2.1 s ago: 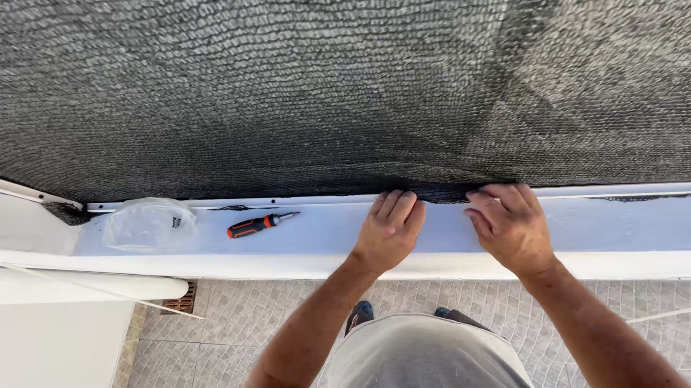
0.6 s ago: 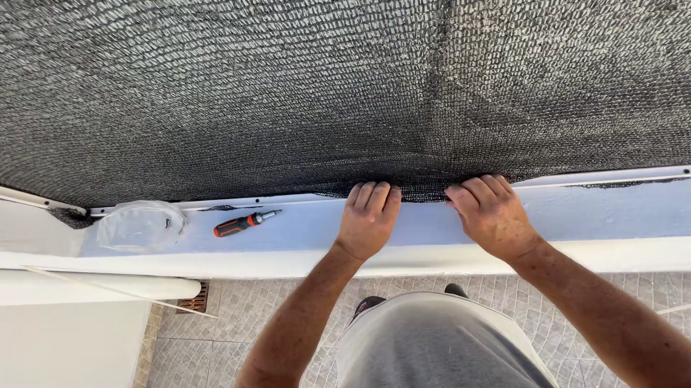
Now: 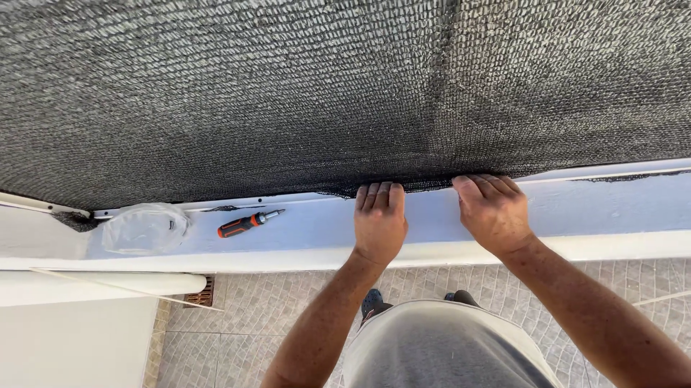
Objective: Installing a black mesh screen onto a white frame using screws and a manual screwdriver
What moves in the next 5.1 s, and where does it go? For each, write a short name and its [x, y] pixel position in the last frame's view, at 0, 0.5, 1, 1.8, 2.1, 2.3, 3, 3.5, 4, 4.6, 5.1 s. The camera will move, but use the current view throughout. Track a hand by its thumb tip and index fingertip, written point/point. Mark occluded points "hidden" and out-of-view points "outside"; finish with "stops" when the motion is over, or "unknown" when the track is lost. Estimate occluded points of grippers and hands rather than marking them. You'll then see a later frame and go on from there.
black mesh screen: [345, 95] [354, 104] [360, 107] [362, 103] [361, 103] [364, 103] [379, 99] [375, 95] [363, 99] [349, 103] [368, 97]
left hand: [395, 193]/[396, 185] [393, 189]/[394, 183] [397, 192]/[400, 186] [412, 208]/[413, 180] [418, 204]/[413, 185] [427, 203]/[423, 186] [430, 201]/[435, 192] [433, 194]/[436, 192] [433, 195]/[436, 187] [431, 190]/[435, 182] [423, 201]/[421, 183]
right hand: [467, 183]/[461, 184] [463, 181]/[461, 181] [462, 184]/[453, 184] [454, 194]/[451, 180] [451, 194]/[450, 183] [450, 192]/[453, 185] [454, 196]/[454, 183] [455, 192]/[456, 189] [466, 189]/[470, 193] [463, 188]/[463, 184] [453, 194]/[461, 187]

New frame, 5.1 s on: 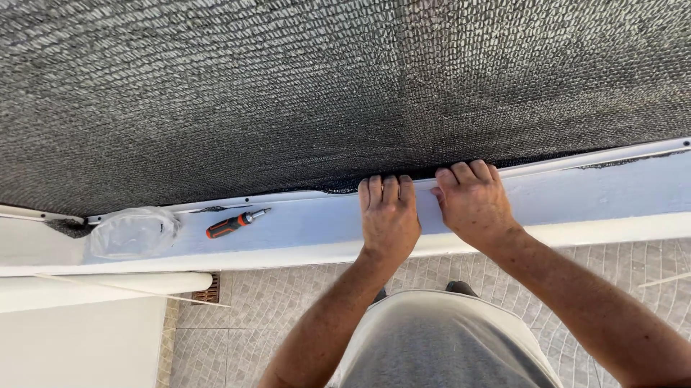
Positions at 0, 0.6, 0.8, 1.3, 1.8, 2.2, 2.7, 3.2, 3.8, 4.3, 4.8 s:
orange and black screwdriver: [236, 222] [236, 222] [236, 222] [236, 222] [236, 222] [236, 222] [236, 222] [236, 222] [232, 229] [380, 226] [475, 217]
black mesh screen: [345, 94] [345, 94] [345, 96] [340, 101] [332, 101] [309, 108] [321, 102] [290, 106] [264, 97] [344, 83] [379, 83]
left hand: [406, 196]/[402, 179] [410, 195]/[396, 186] [410, 193]/[397, 184] [401, 188]/[393, 178] [406, 193]/[405, 186] [418, 199]/[419, 190] [416, 203]/[423, 186] [427, 200]/[426, 176] [430, 203]/[422, 180] [424, 207]/[420, 179] [412, 202]/[421, 176]
right hand: [438, 188]/[444, 180] [435, 191]/[444, 176] [436, 189]/[443, 174] [441, 182]/[443, 178] [437, 183]/[447, 183] [440, 182]/[452, 188] [450, 188]/[442, 173] [401, 191]/[401, 189] [230, 231]/[225, 222] [363, 238]/[383, 209] [469, 227]/[495, 230]

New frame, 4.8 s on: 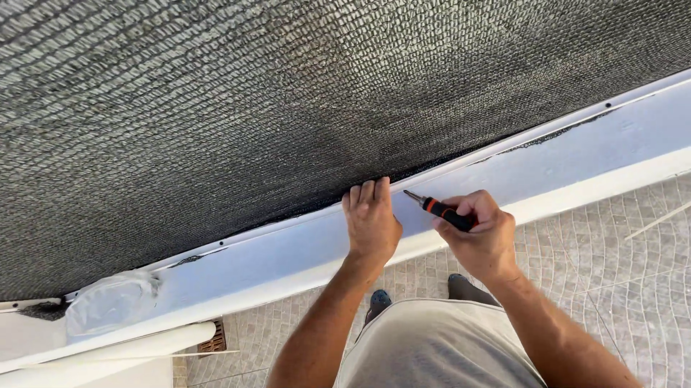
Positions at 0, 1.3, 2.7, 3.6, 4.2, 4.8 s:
orange and black screwdriver: [443, 211] [429, 213] [480, 205] [544, 145] [532, 153] [542, 148]
black mesh screen: [324, 106] [350, 105] [320, 117] [354, 118] [353, 123] [348, 112]
left hand: [383, 209]/[384, 183] [386, 196]/[386, 193] [400, 202]/[399, 176] [408, 193]/[401, 175] [415, 193]/[412, 183] [479, 184]/[481, 171]
right hand: [439, 222]/[462, 220] [424, 223]/[439, 231] [492, 203]/[496, 201] [556, 138]/[549, 143] [553, 138]/[544, 143] [547, 145]/[535, 137]

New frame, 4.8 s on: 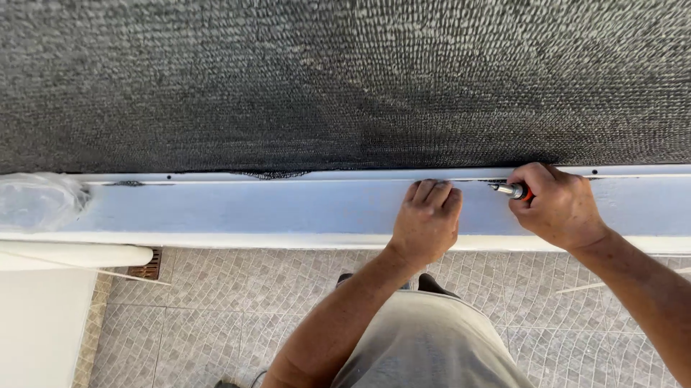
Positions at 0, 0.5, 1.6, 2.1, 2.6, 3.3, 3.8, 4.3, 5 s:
orange and black screwdriver: [519, 192] [531, 186] [527, 179] [532, 181] [538, 180] [501, 187] [510, 177] [511, 175] [475, 184]
black mesh screen: [345, 84] [361, 84] [368, 75] [358, 70] [333, 79] [351, 72] [349, 65] [356, 53] [324, 58]
left hand: [448, 206]/[454, 194] [503, 188]/[501, 194] [499, 183]/[500, 185] [502, 181]/[502, 189] [502, 183]/[500, 192] [479, 185]/[481, 164] [469, 185]/[470, 179] [462, 187]/[460, 191] [455, 183]/[452, 186]
right hand: [525, 190]/[518, 179] [525, 189]/[527, 182] [515, 177]/[517, 170] [513, 177]/[523, 168] [512, 177]/[523, 168] [492, 187]/[506, 155] [490, 180]/[510, 171] [490, 176]/[506, 169] [469, 181]/[476, 165]

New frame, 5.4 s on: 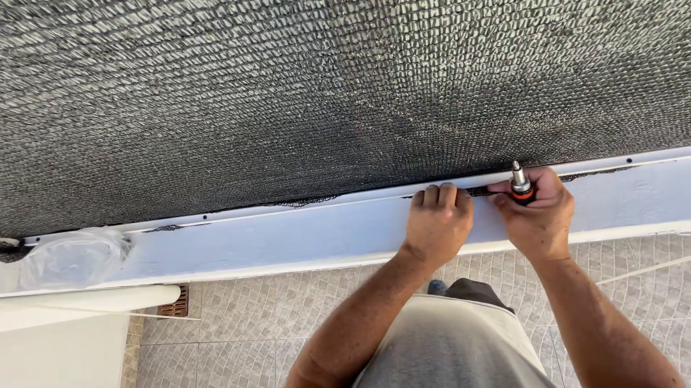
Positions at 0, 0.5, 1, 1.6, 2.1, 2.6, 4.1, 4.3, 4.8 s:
orange and black screwdriver: [521, 188] [506, 192] [482, 188] [484, 188] [441, 200] [452, 196] [425, 197] [424, 198] [395, 203]
black mesh screen: [335, 97] [339, 94] [321, 104] [326, 110] [296, 98] [283, 101] [270, 113] [269, 117] [261, 123]
left hand: [456, 205]/[457, 202] [452, 203]/[454, 204] [440, 204]/[443, 202] [425, 207]/[431, 205] [419, 202]/[421, 204] [402, 207]/[403, 208] [377, 211]/[378, 213] [372, 211]/[376, 214] [366, 206]/[369, 212]
right hand: [498, 196]/[511, 185] [489, 199]/[498, 182] [465, 197]/[475, 184] [467, 197]/[478, 186] [431, 198]/[439, 183] [432, 202]/[440, 196] [408, 202]/[417, 197] [408, 204]/[417, 197] [389, 203]/[392, 189]

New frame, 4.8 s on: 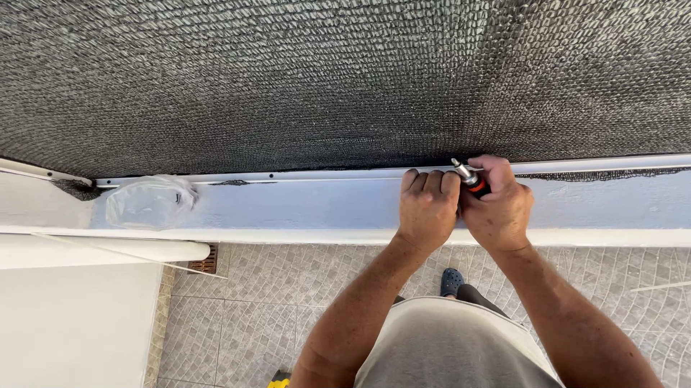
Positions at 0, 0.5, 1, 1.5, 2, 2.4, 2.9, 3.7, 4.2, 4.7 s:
orange and black screwdriver: [473, 181] [484, 180] [480, 182] [458, 179] [463, 179] [461, 180] [450, 186] [435, 180] [429, 182] [416, 181]
black mesh screen: [345, 85] [348, 85] [340, 87] [327, 88] [330, 89] [328, 92] [330, 91] [304, 90] [296, 85] [288, 87]
left hand: [446, 180]/[448, 187] [435, 187]/[438, 191] [433, 183]/[436, 185] [420, 190]/[424, 187] [408, 188]/[412, 192] [412, 189]/[413, 195] [404, 186]/[405, 185] [389, 192]/[392, 195] [390, 187]/[393, 189] [379, 192]/[382, 190]
right hand: [464, 181]/[473, 166] [465, 181]/[476, 176] [465, 186]/[475, 169] [444, 185]/[455, 174] [447, 182]/[456, 175] [447, 182]/[458, 176] [438, 188]/[446, 168] [423, 183]/[429, 176] [414, 184]/[425, 168] [402, 184]/[413, 173]

